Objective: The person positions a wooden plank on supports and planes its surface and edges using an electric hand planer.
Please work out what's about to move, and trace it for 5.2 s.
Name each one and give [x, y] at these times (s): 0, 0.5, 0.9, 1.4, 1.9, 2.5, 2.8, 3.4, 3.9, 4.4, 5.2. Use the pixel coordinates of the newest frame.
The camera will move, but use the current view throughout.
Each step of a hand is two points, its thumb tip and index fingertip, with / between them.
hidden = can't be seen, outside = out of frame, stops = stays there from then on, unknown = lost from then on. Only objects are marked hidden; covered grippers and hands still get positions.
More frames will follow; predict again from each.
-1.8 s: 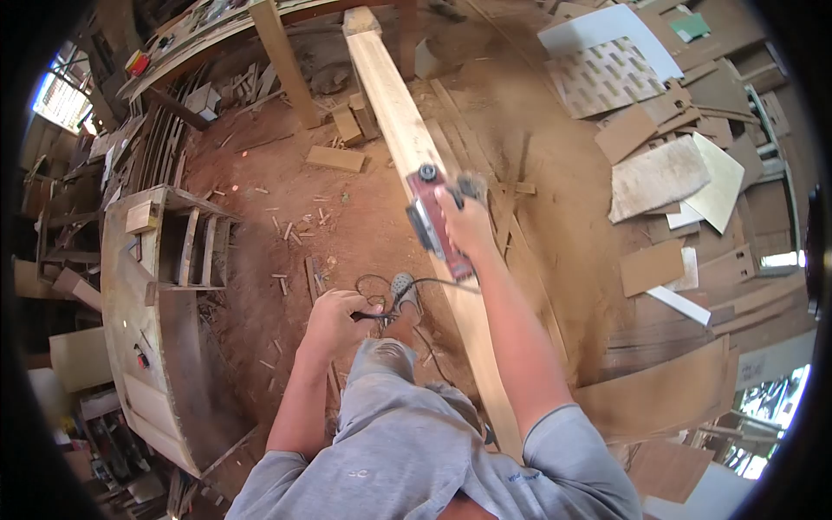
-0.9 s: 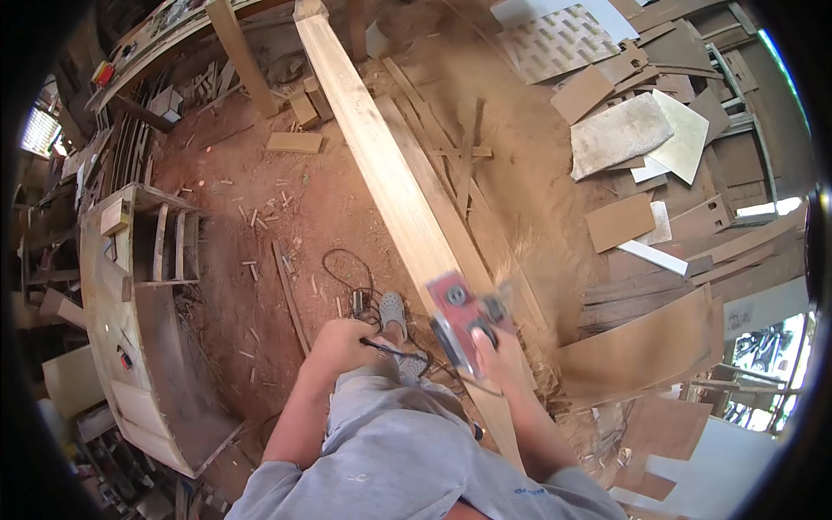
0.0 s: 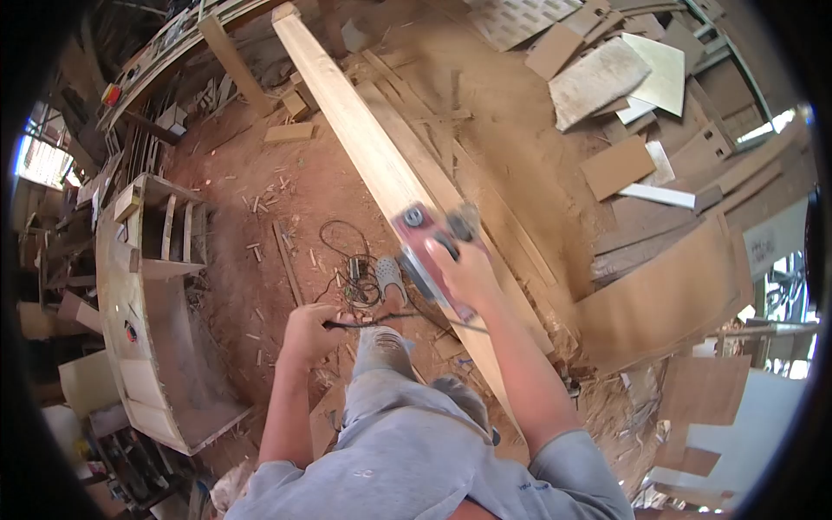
red electric hand planer: [435, 255] [532, 414] [448, 269] [385, 182] [534, 413] [519, 386] [454, 293] [473, 352] [568, 469] [534, 411] [568, 471]
black power cord: [387, 317] [457, 440] [409, 372] [362, 326] [466, 448] [463, 445] [429, 406] [433, 429] [518, 499] [495, 473] [526, 505]
left hand: [348, 321]/[336, 322] [435, 432]/[415, 430] [369, 377]/[357, 377] [320, 363]/[303, 374] [433, 458]/[424, 457] [436, 464]/[417, 468] [395, 443]/[380, 448] [403, 465]/[386, 474] [490, 506]/[480, 506] [480, 503]/[467, 511] [507, 517]/outside
right hand: [430, 247]/[440, 254] [542, 434]/[542, 438] [453, 259]/[459, 274] [374, 145]/[390, 173] [545, 423]/[544, 426] [530, 389]/[529, 391] [457, 271]/[464, 290] [474, 333]/[484, 348] [578, 482]/[575, 479] [540, 408]/[535, 398] [577, 483]/[574, 479]

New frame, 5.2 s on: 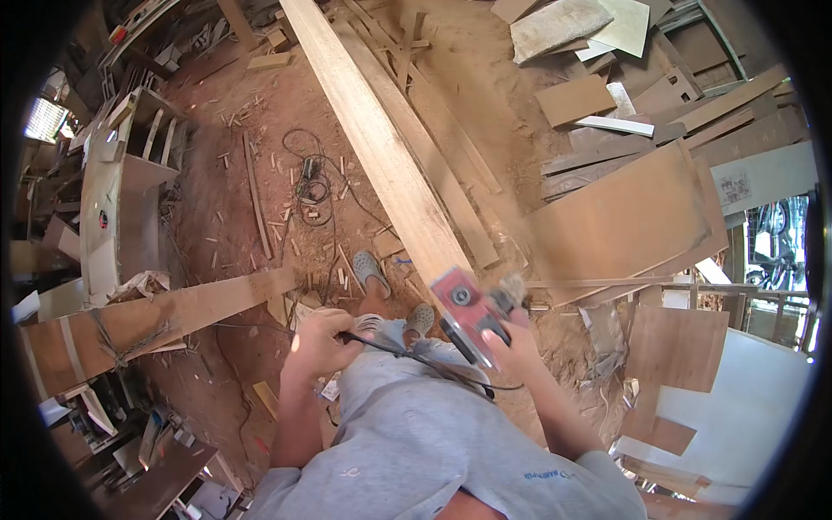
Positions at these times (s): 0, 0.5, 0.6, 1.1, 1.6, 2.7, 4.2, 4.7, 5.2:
red electric hand planer: [473, 317] [389, 181] [391, 182] [490, 327] [550, 361] [567, 346] [523, 377] [503, 388] [481, 336]
long pale wooden plank: [380, 153] [380, 153] [380, 153] [380, 153] [384, 148] [234, 79] [374, 126] stops
black power cord: [413, 356] [373, 306] [370, 306] [441, 359] [536, 425] [494, 367] stops
left hand: [370, 339]/[347, 338] [338, 337]/[317, 340] [334, 336]/[315, 341] [399, 342]/[383, 337] [442, 293]/[449, 296] unknown
right hand: [485, 335]/[487, 338] [377, 154]/[389, 172] [378, 156]/[388, 175] [503, 343]/[504, 342] [555, 384]/[553, 382] [572, 365]/[566, 368] [520, 406]/[531, 392] [496, 412]/[508, 398] [488, 354]/[491, 357]

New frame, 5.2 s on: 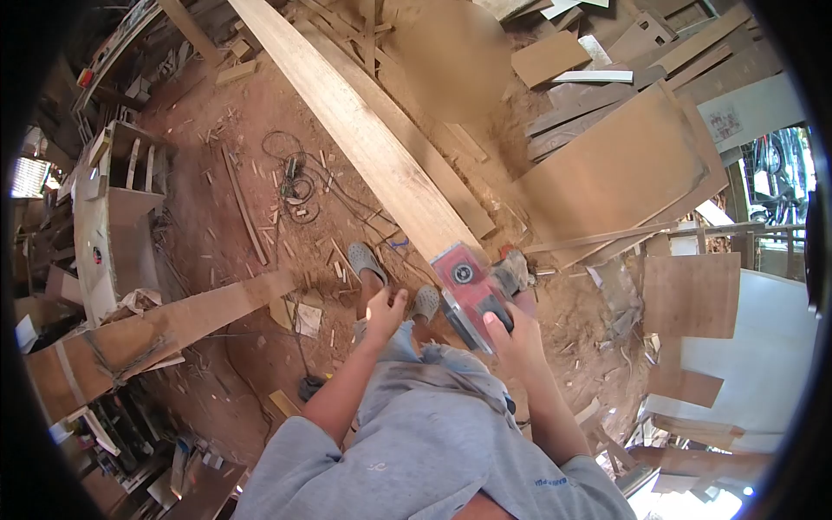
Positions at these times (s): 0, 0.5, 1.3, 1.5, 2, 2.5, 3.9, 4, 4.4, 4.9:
red electric hand planer: [477, 296] [436, 243] [368, 156] [349, 130] [309, 84] [285, 50] [239, 5] [237, 2] outside outside
black power cord: [390, 240] [449, 334] [341, 271] [300, 246] [242, 195] [211, 119] [205, 61] [202, 62] [198, 52] [193, 42]
left hand: [404, 291]/[401, 296] [476, 329]/[481, 306] [270, 257]/[264, 254] [215, 219]/[218, 226] [136, 162]/[153, 164] [143, 86]/[133, 91] [165, 62]/[162, 69] [167, 64]/[164, 70] [164, 63]/[163, 69] [162, 57]/[161, 64]
right hand: [487, 314]/[493, 319] [449, 253]/[456, 260] [373, 152]/[391, 169] [354, 127]/[371, 145] [308, 78]/[325, 93] [282, 48]/[298, 61] [238, 2]/[247, 6] outside/[245, 1] outside outside

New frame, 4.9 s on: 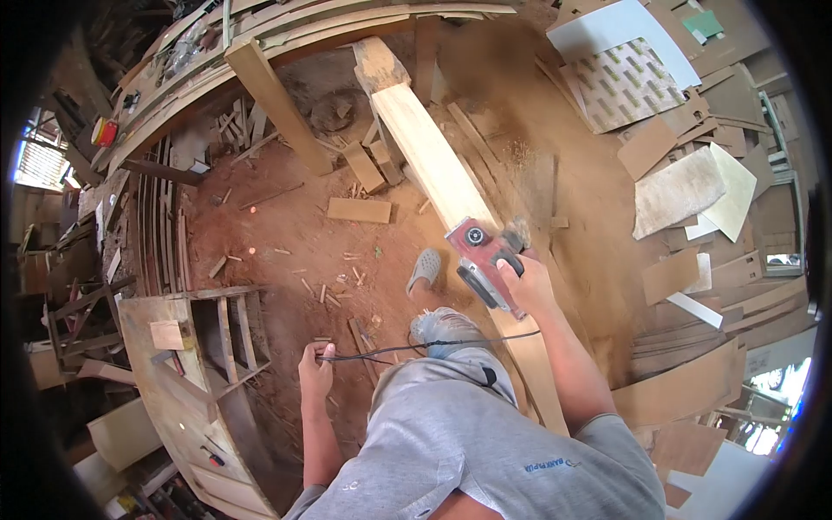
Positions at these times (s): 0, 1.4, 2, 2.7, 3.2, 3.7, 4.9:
red electric hand planer: [487, 261] [377, 67] [502, 148] [579, 489] outside outside outside
black power cord: [410, 347] [361, 207] [332, 224] [508, 395] [523, 434] [531, 478] outside
left hand: [331, 345]/[325, 345] [306, 219]/[297, 236] [296, 188]/[284, 205] [548, 319]/[554, 311] [565, 369]/[573, 366] [564, 440]/[573, 437] [588, 502]/[597, 487]
right hand: [501, 264]/[507, 269] [376, 58]/[389, 74] [507, 171]/[515, 178] [567, 501]/[561, 502] outside outside outside

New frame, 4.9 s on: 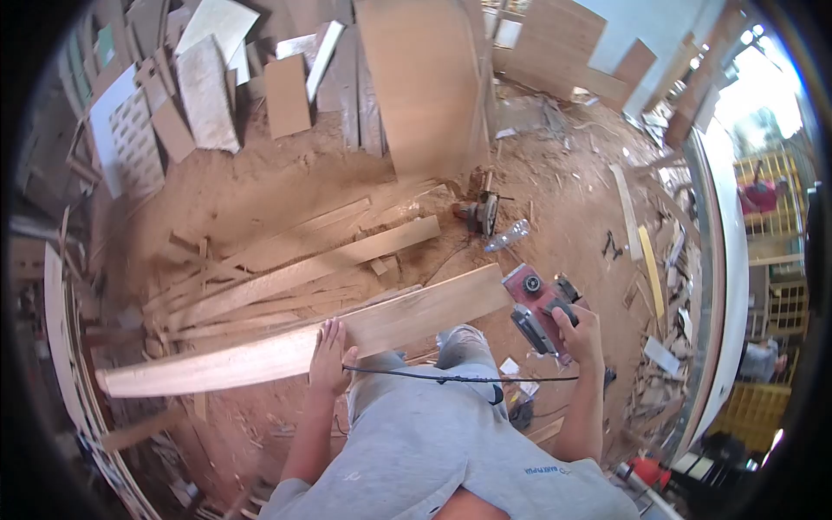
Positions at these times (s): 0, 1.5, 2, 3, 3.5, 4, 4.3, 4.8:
red electric hand planer: [541, 309] [433, 309] [372, 327] [243, 364] [196, 369] [162, 374] [148, 378] [136, 383]
black power cord: [442, 378] [401, 381] [353, 388] [305, 398] [292, 377] [188, 394] [164, 404] [148, 406]
left hand: [357, 348]/[342, 323] [326, 397]/[289, 388] [292, 398]/[261, 385] [255, 407]/[232, 389] [240, 408]/[231, 399] [177, 396]/[161, 389] [154, 382]/[140, 373] [139, 378]/[130, 372]
right hand: [555, 311]/[559, 324] [453, 314]/[458, 298] [390, 332]/[398, 318] [245, 367]/[260, 357] [197, 377]/[211, 367] [162, 382]/[173, 373] [148, 384]/[156, 377] [134, 386]/[141, 379]

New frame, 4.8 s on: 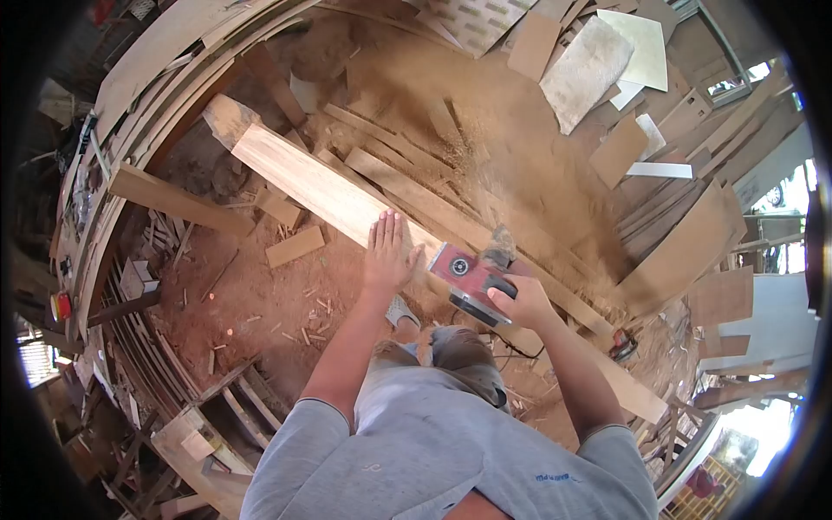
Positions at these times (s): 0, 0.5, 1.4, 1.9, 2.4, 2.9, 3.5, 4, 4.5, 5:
red electric hand planer: [474, 281] [430, 248] [302, 161] [262, 135] [236, 123] [225, 120] [207, 117] [335, 199] [545, 406] [588, 440]
black power cord: [523, 354] [494, 338] hidden hidden [271, 163] [262, 163] [245, 161] [406, 308] [577, 431] [548, 474]
left hand: [418, 245]/[395, 213] [367, 220]/[346, 192] [281, 156]/[267, 135] [275, 203]/[272, 196] [342, 231]/[349, 210] [343, 225]/[350, 198] [329, 221]/[336, 214] [336, 195]/[323, 200] [573, 366]/[563, 362] [553, 377]/[576, 347]
right hand: [490, 293]/[496, 289] [440, 257]/[452, 260] [304, 167]/[322, 173] [259, 136]/[277, 143] [231, 117]/[249, 125] [222, 113]/[241, 120] [204, 119]/[224, 116] [339, 239]/[357, 222] [527, 422]/[535, 411] [583, 451]/[577, 452]

